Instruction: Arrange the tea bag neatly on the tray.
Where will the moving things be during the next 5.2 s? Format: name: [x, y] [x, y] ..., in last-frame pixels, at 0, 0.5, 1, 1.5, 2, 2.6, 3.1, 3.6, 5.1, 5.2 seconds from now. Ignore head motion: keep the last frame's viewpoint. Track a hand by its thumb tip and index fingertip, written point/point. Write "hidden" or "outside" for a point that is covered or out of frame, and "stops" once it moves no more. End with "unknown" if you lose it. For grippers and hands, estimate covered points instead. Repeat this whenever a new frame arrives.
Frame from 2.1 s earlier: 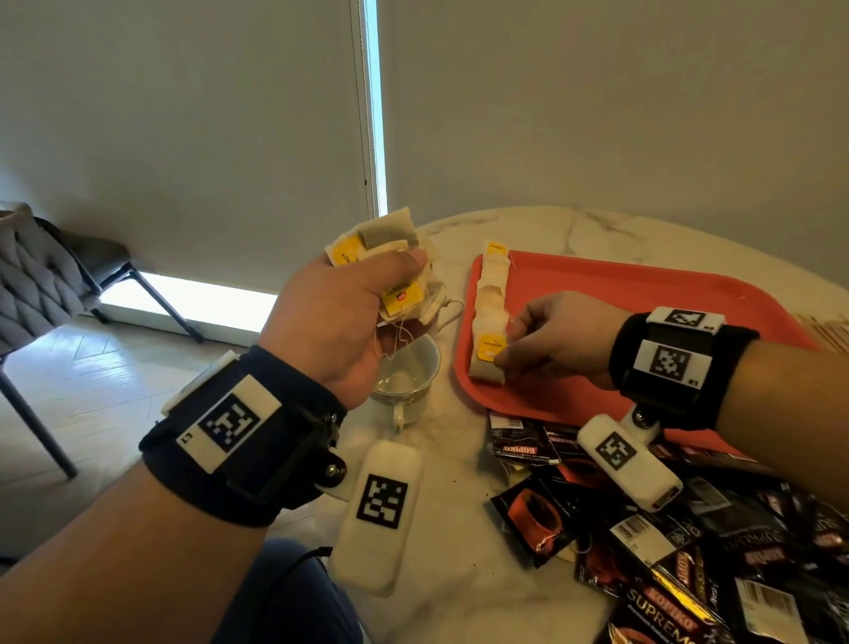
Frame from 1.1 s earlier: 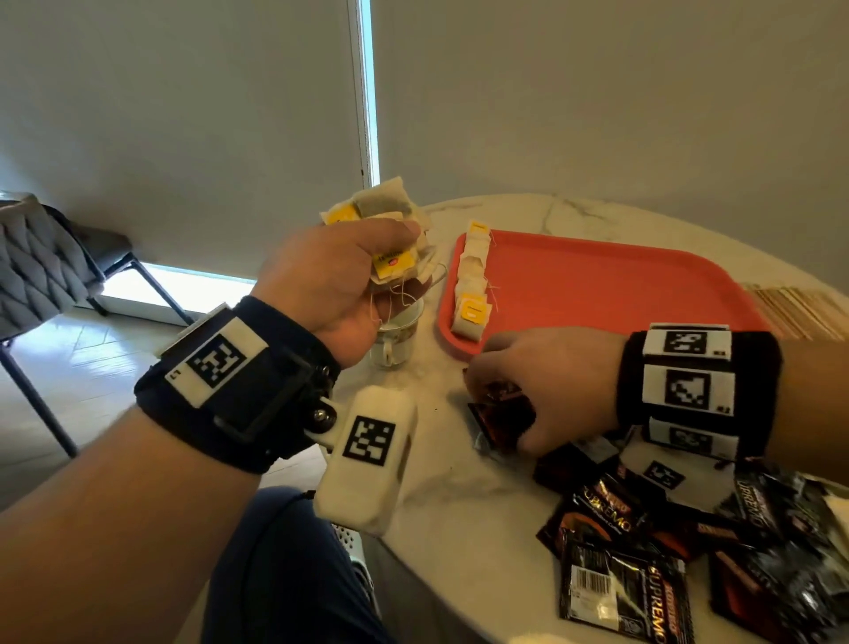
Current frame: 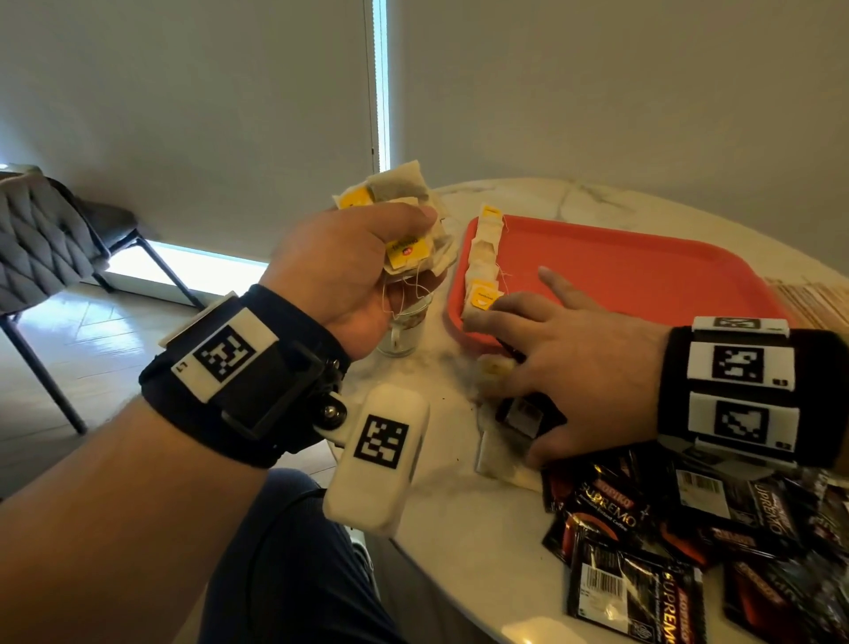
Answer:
bunch of yellow-tagged tea bags: [401, 223] [386, 213] [382, 220] [368, 224] [463, 233] [457, 215] [428, 195] [407, 144] [415, 151] [417, 151]
white tea bag: [507, 458] [507, 458] [471, 451] [471, 317] [570, 207] [548, 178] [548, 138] [530, 196] [503, 183] [503, 183]
black coffee sachet with barcode: [528, 416] [514, 414] [489, 418] [523, 405] stops
left hand: [431, 215]/[424, 200] [414, 205]/[411, 187] [410, 210]/[404, 197] [390, 210]/[390, 201] [462, 197]/[488, 206] [468, 191]/[479, 196] [445, 182]/[453, 188] [423, 134]/[428, 138] [426, 141]/[434, 141] [432, 141]/[439, 141]
right hand: [520, 465]/[471, 390] [506, 469]/[474, 391] [477, 475]/[417, 411] [453, 316]/[446, 296] [538, 208]/[526, 190] [517, 251]/[526, 219] [548, 137]/[560, 121] [530, 188]/[536, 187] [486, 155]/[469, 131] [485, 160]/[461, 125]

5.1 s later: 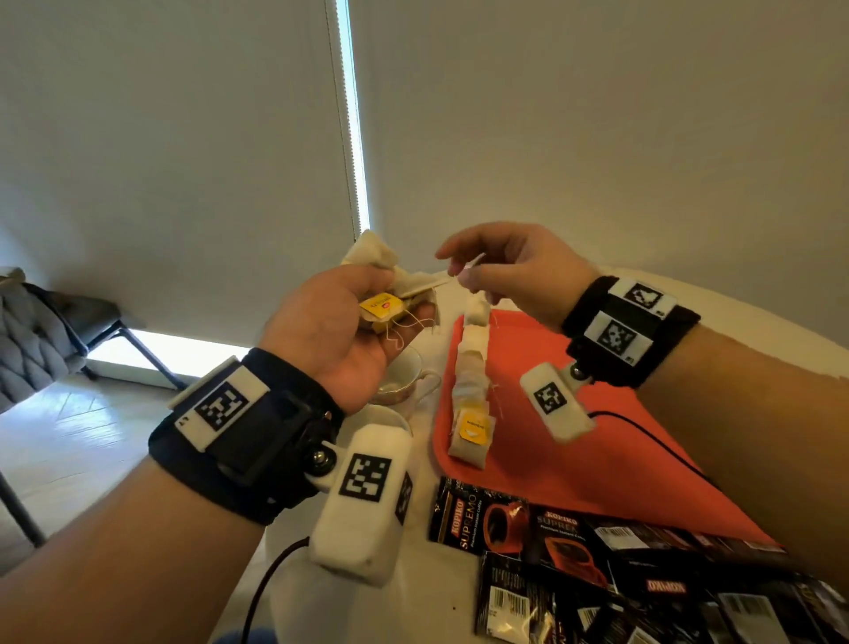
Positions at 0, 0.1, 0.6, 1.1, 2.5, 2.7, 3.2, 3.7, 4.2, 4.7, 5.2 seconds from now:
bunch of yellow-tagged tea bags: [382, 285] [384, 288] [401, 296] [407, 267] [420, 290] [432, 317] [438, 329] [428, 287] [410, 268] [404, 271] [386, 273]
yellow-tagged tea bag: [424, 283] [420, 286] [485, 255] [458, 252] [486, 325] [486, 325] [486, 325] [486, 325] [486, 325] [486, 325] hidden
yellow-tagged tea bag: hidden hidden hidden hidden hidden [450, 273] [509, 261] [491, 312] [497, 254] [488, 294] [475, 323]
left hand: [393, 277]/[403, 272] [398, 280]/[408, 274] [423, 277]/[421, 286] [441, 261]/[419, 245] [433, 278]/[449, 273] [470, 303]/[478, 289] [463, 279]/[466, 298] [480, 290]/[465, 279] [472, 230]/[433, 237] [437, 270]/[417, 256] [409, 264]/[401, 259]
right hand: [461, 280]/[441, 257] [457, 302]/[428, 269] [489, 226]/[482, 228] [473, 268]/[476, 237] [476, 226]/[465, 253] [460, 281]/[463, 275] [508, 275]/[515, 251] [482, 293]/[479, 282] [505, 245]/[508, 236] [499, 303]/[502, 284] [476, 341]/[486, 335]

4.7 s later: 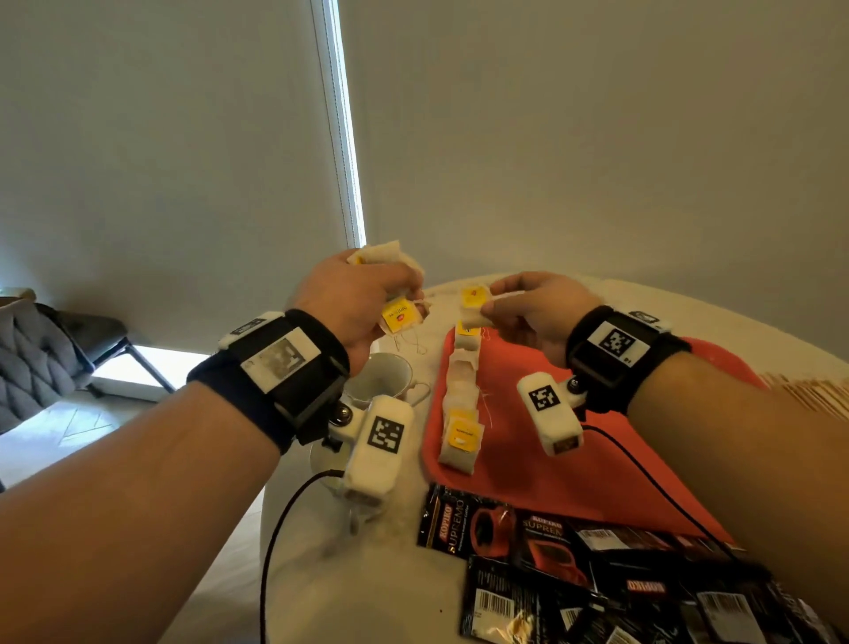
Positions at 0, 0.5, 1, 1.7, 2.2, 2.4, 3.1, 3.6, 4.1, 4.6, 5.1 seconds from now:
bunch of yellow-tagged tea bags: [393, 285] [376, 287] [385, 291] [415, 342] [404, 369] [404, 328] [402, 299] [373, 306] [375, 305] [393, 317] [386, 317]
yellow-tagged tea bag: [475, 305] [465, 334] stops
white tea bag: hidden hidden hidden [432, 297] [479, 261] [453, 300] [453, 298] [462, 357] [460, 362] [461, 371] [461, 371]
yellow-tagged tea bag: hidden hidden hidden hidden hidden hidden hidden hidden hidden [402, 323] [422, 364]
left hand: [422, 283]/[405, 270] [397, 279]/[390, 273] [407, 280]/[398, 275] [420, 296]/[432, 294] [419, 308]/[423, 317] [428, 275]/[423, 284] [436, 285]/[434, 272] [399, 279]/[399, 281] [396, 278]/[396, 279] [383, 278]/[390, 279] [406, 322]/[392, 292]
right hand: [486, 314]/[488, 296] [467, 351]/[476, 345] [474, 353]/[478, 358] [447, 300]/[444, 320] [484, 281]/[499, 258] [457, 327]/[467, 302] [469, 308]/[477, 290] [476, 370]/[475, 357] [467, 356]/[470, 354] [451, 298]/[459, 327] [430, 354]/[424, 357]

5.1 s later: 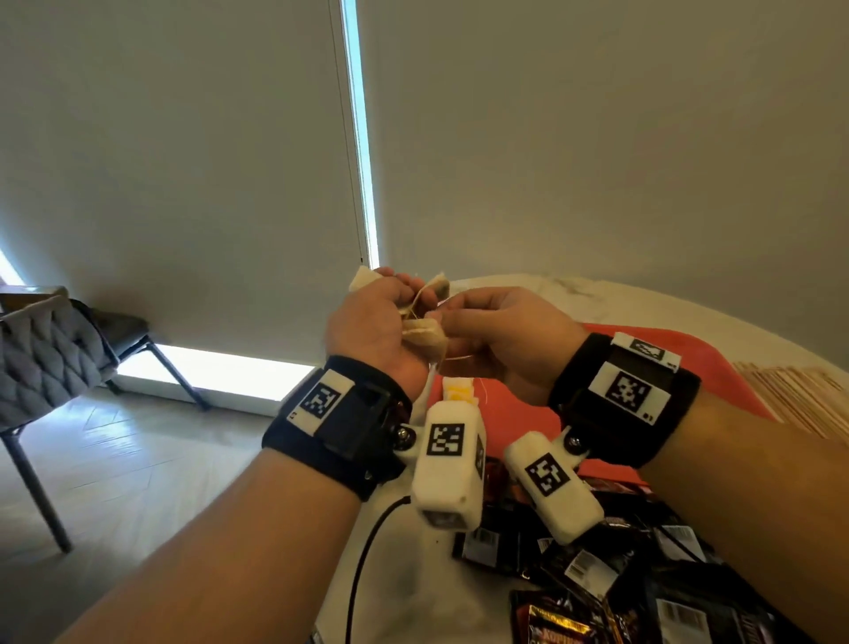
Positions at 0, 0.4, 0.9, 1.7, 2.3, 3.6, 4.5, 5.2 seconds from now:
bunch of yellow-tagged tea bags: [395, 295] [380, 288] [342, 253] [399, 280] [402, 270] [384, 292] [413, 247] [399, 243]
yellow-tagged tea bag: [424, 336] [434, 331] [470, 325] [452, 270] [443, 277] [459, 355] stops
left hand: [412, 299]/[400, 274] [393, 290]/[392, 280] [357, 242]/[361, 236] [434, 282]/[433, 293] [431, 280]/[430, 279] [398, 266]/[405, 269] [458, 259]/[452, 266] [438, 244]/[422, 262]
right hand: [430, 321]/[425, 325] [450, 359]/[428, 338] [488, 329]/[484, 319] [466, 251]/[469, 254] [464, 288]/[460, 266] [467, 336]/[476, 339] [485, 268]/[489, 269] [487, 270]/[497, 265]

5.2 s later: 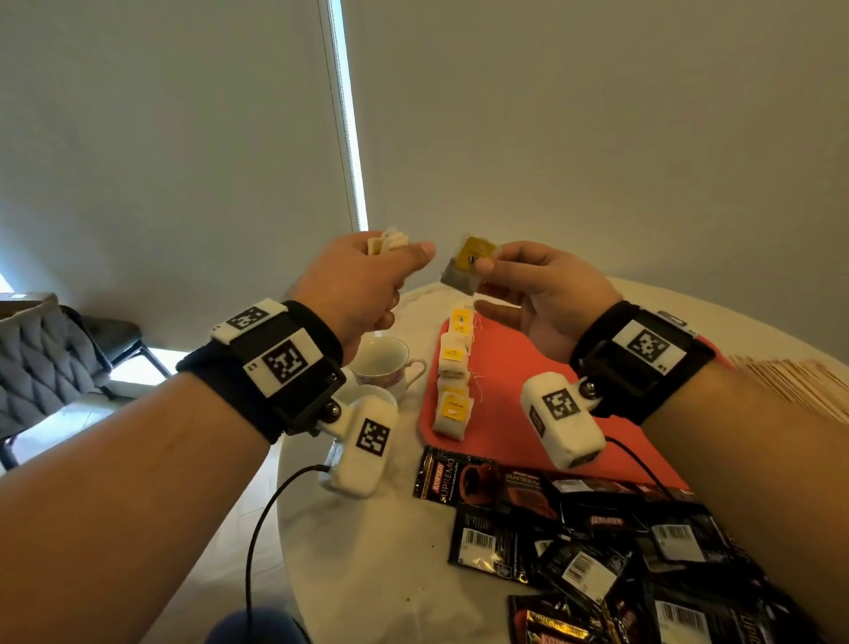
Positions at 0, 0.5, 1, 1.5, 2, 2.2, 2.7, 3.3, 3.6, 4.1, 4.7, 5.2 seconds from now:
bunch of yellow-tagged tea bags: [387, 243] [366, 257] [365, 262] [371, 301] [403, 355] [396, 361] [376, 305] [398, 274] [387, 274] [368, 293] [368, 301] [402, 362]
yellow-tagged tea bag: [468, 264] [451, 356] [447, 364] [453, 369] [453, 369] [453, 369] [453, 369] [453, 369] [453, 369] hidden hidden hidden
yellow-tagged tea bag: hidden hidden hidden hidden [422, 345] [432, 311] [425, 293] [437, 324] [441, 331] [452, 382] stops
left hand: [427, 244]/[411, 262] [398, 266]/[394, 273] [398, 271]/[391, 276] [396, 269]/[393, 282] [412, 265]/[461, 342] [412, 310]/[440, 338] [401, 268]/[410, 285] [441, 291]/[427, 299] [428, 289]/[418, 300] [403, 304]/[396, 311] [402, 312]/[397, 319] [410, 285]/[439, 354]
right hand: [478, 269]/[488, 263] [464, 366]/[472, 353] [458, 377]/[466, 371] [470, 356]/[473, 362] [433, 330]/[428, 314] [450, 305]/[451, 289] [443, 321]/[447, 305] [448, 305]/[447, 300] [452, 325]/[456, 319] [465, 384]/[467, 376] [476, 387]/[476, 400] [438, 319]/[437, 323]

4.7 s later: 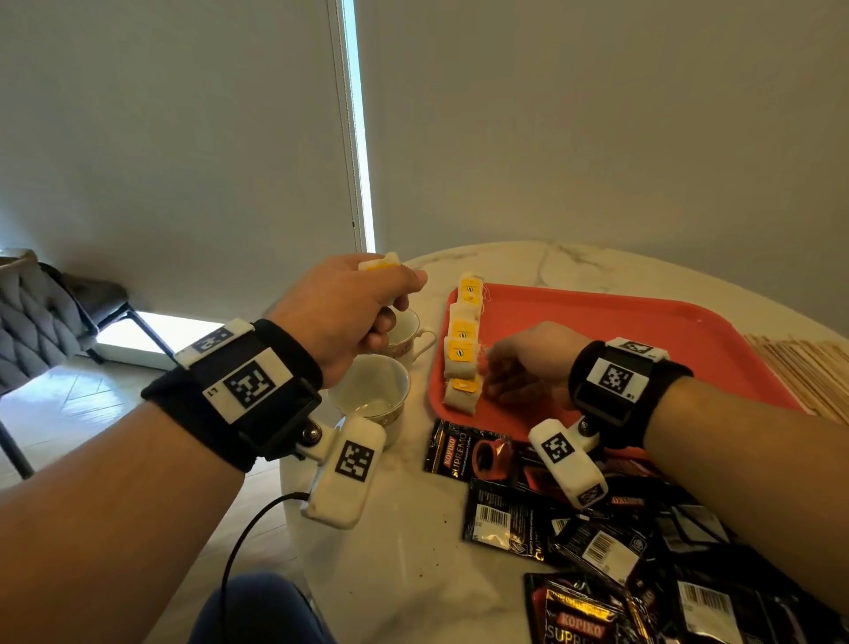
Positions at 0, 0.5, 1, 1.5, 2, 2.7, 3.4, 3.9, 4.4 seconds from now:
bunch of yellow-tagged tea bags: [379, 264] [421, 331] [407, 323] [387, 337] hidden hidden hidden [361, 306] [421, 289]
yellow-tagged tea bag: hidden [425, 317] [420, 311] [434, 283] [451, 262] [457, 386] stops
left hand: [417, 277]/[410, 285] [432, 246]/[464, 324] [427, 239]/[449, 296] [395, 229]/[441, 309] [429, 250]/[431, 258] [398, 268]/[398, 274] [398, 268]/[398, 276] [388, 263]/[395, 273] [419, 305]/[420, 266]
right hand: [488, 360]/[487, 373] [459, 286]/[456, 290] [465, 269]/[476, 255] [440, 285]/[444, 269] [460, 265]/[460, 256] [467, 398]/[473, 388] [479, 391]/[477, 399] [495, 342]/[493, 351] [479, 273]/[471, 286]

